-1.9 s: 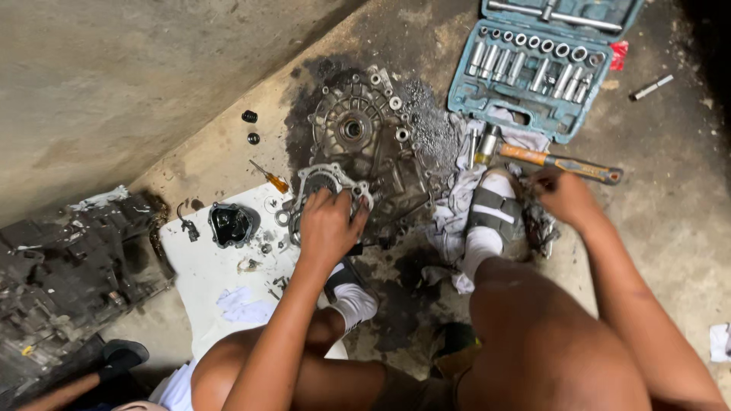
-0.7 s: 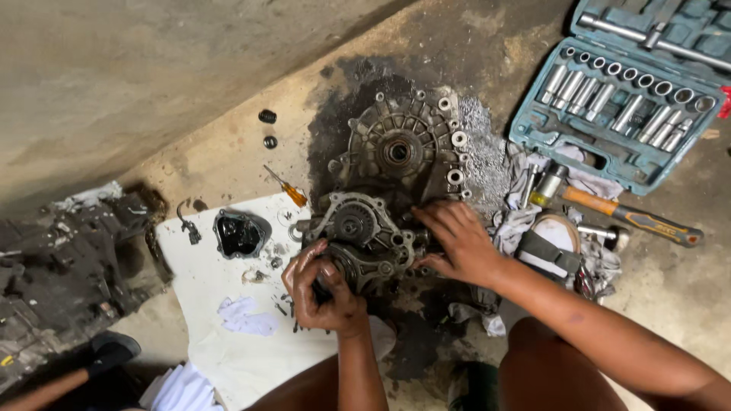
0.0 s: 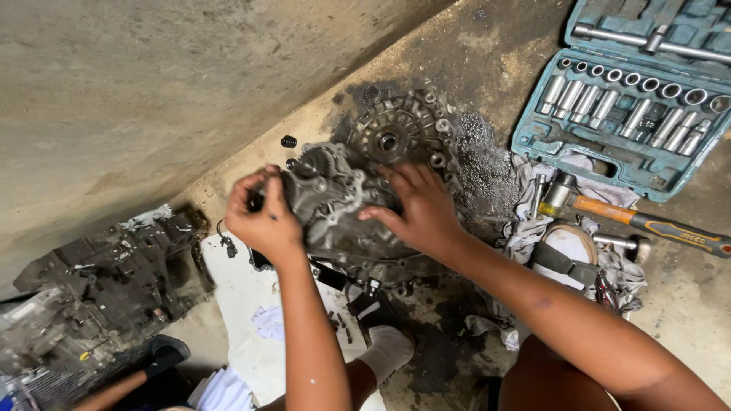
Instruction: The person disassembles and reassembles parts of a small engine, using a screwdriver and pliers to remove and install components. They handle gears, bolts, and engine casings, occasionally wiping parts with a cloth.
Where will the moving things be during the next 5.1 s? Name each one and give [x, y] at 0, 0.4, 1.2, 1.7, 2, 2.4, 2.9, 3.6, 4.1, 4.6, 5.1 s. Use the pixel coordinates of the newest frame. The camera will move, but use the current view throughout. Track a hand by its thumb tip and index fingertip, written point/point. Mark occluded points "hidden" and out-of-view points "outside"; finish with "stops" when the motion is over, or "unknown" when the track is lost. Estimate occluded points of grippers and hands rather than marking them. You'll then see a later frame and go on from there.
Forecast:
grey metal gearbox casing with gears: [368, 200] [362, 193] [369, 194] [352, 205] [321, 203] [302, 198] [311, 194] [305, 196] [310, 197] [304, 202] [313, 204]
left hand: [269, 171]/[269, 178] [249, 120]/[251, 141] [322, 129]/[297, 128] [277, 148]/[266, 148] [222, 161]/[215, 161] [200, 161]/[200, 160] [207, 158]/[206, 159] [197, 162]/[200, 165] [198, 166]/[201, 168] [195, 176]/[197, 178] [198, 177]/[201, 174]
right hand: [366, 215]/[382, 165] [426, 132]/[437, 116] [404, 104]/[408, 116] [403, 137]/[412, 149] [371, 154]/[392, 155] [347, 151]/[398, 138] [360, 148]/[417, 130] [347, 151]/[392, 140] [350, 142]/[409, 124] [346, 150]/[384, 136] [399, 153]/[415, 141]

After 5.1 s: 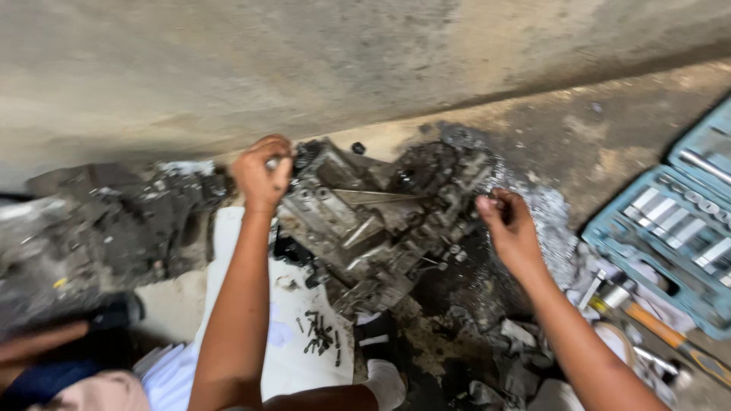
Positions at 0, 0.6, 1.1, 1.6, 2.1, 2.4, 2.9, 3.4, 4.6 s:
grey metal gearbox casing with gears: [386, 223] [360, 216] [379, 219] [389, 215] [388, 213] [383, 215] [382, 224] [376, 236] [455, 263]
long screwdriver with red and black handle: hidden outside outside [538, 301] [400, 236] [405, 214] [391, 233] [381, 250] [555, 313]
left hand: [287, 156]/[287, 153] [266, 160]/[274, 160] [281, 151]/[283, 148] [296, 153]/[292, 153] [307, 152]/[300, 152] [321, 153]/[310, 151] [337, 159]/[322, 153] [326, 182]/[316, 184] [471, 317]/[441, 278]
right hand: [485, 205]/[496, 198] outside/[646, 404] outside [542, 324]/[557, 282] [417, 268]/[418, 229] [428, 250]/[433, 216] [398, 257]/[408, 228] [388, 280]/[401, 251] [572, 336]/[574, 315]

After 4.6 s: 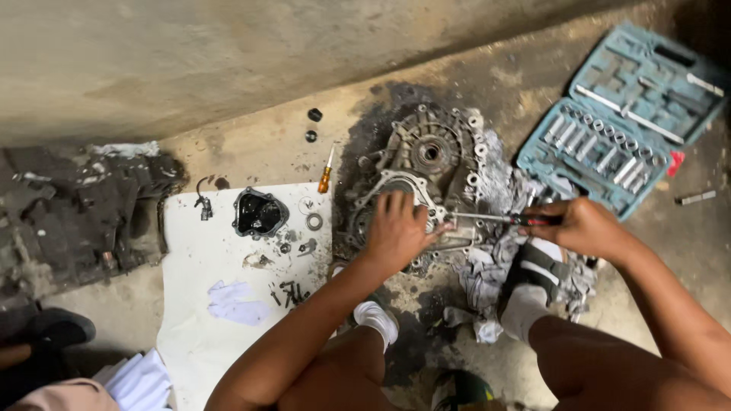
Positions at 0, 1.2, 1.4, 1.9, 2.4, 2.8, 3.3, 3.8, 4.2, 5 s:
long screwdriver with red and black handle: [509, 218] [496, 231] [495, 233] [555, 225] [512, 247] [479, 237] [528, 241] [530, 258] [519, 261] [508, 246]
left hand: [445, 230]/[413, 207] [431, 242]/[417, 228] [430, 248]/[419, 231] [438, 247]/[423, 236] [440, 247]/[419, 229] [441, 249]/[422, 228] [433, 252]/[421, 235] stops
right hand: [525, 231]/[524, 218] [512, 243]/[518, 230] [513, 241]/[521, 227] [550, 248]/[553, 228] [555, 278]/[539, 242] [528, 275]/[500, 231] [552, 260]/[542, 238] [568, 275]/[564, 255] [559, 288]/[556, 265] [537, 258]/[535, 237]

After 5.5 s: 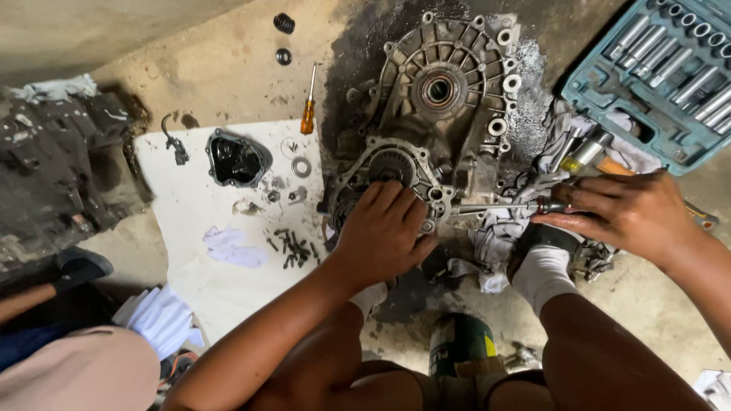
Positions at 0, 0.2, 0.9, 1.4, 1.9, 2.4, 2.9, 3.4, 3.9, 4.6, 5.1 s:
long screwdriver with red and black handle: [525, 207] [523, 214] [524, 211] [512, 219] [512, 215] [511, 217] [521, 208] [661, 264] hidden hidden [626, 259]
left hand: [435, 234]/[418, 211] [426, 233]/[413, 213] [429, 240]/[424, 173] [403, 240]/[402, 212] [404, 234]/[405, 215] [403, 236]/[402, 217] [403, 225]/[405, 198] [339, 309]/[298, 232] outside/[294, 409] [384, 300]/[380, 256] [417, 234]/[419, 204]
right hand: [551, 228]/[566, 197] [547, 237]/[567, 210] [546, 237]/[570, 205] [533, 244]/[546, 211] [540, 241]/[544, 205] [534, 242]/[543, 211] [539, 232]/[551, 198] [640, 266]/[645, 268] [645, 289]/[645, 279] [692, 292]/[682, 276] [467, 215]/[449, 200]

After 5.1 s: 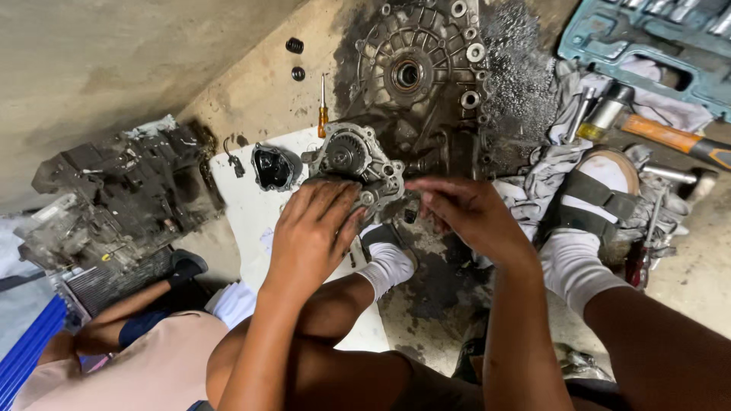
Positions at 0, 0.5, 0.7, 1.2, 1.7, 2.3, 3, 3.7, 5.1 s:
left hand: [357, 217]/[354, 188] [357, 218]/[362, 185] [357, 219]/[362, 186] [359, 216]/[361, 184] [357, 219]/[357, 188] [340, 240]/[313, 189] [375, 209]/[332, 160] [368, 186]/[346, 129] [395, 176]/[390, 152]
right hand: [426, 198]/[411, 185] [418, 228]/[394, 191] [408, 235]/[385, 188] [422, 254]/[393, 221] [418, 239]/[391, 189] [427, 226]/[407, 178] [440, 171]/[432, 136] [525, 81]/[554, 53] [524, 139]/[531, 98]

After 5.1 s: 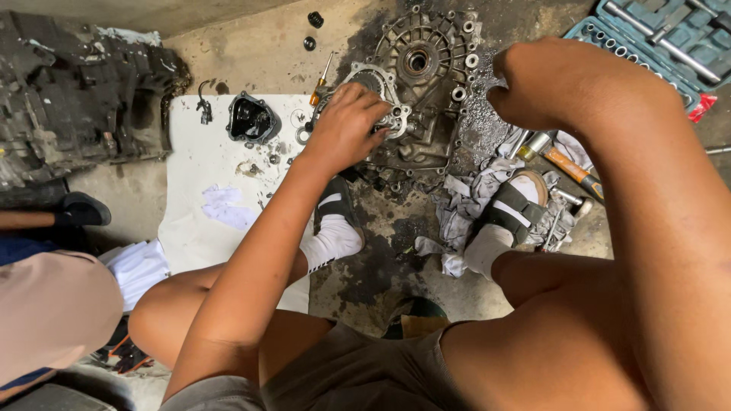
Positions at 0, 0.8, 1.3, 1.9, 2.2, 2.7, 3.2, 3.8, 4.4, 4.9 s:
left hand: [384, 133]/[387, 110] [384, 135]/[386, 116] [370, 138]/[373, 115] [382, 136]/[384, 118] [377, 135]/[383, 116] [363, 150]/[374, 116] [380, 173]/[373, 122] [375, 230]/[363, 180] [298, 136]/[288, 96] [314, 126]/[303, 93]
right hand: [500, 101]/[506, 83] [523, 102]/[533, 91] [527, 105]/[546, 105] [534, 103]/[551, 106] [537, 106]/[551, 108] [534, 105]/[547, 97] [536, 95]/[547, 71] [544, 84]/[561, 74] [480, 93]/[482, 74] [465, 91]/[466, 73]

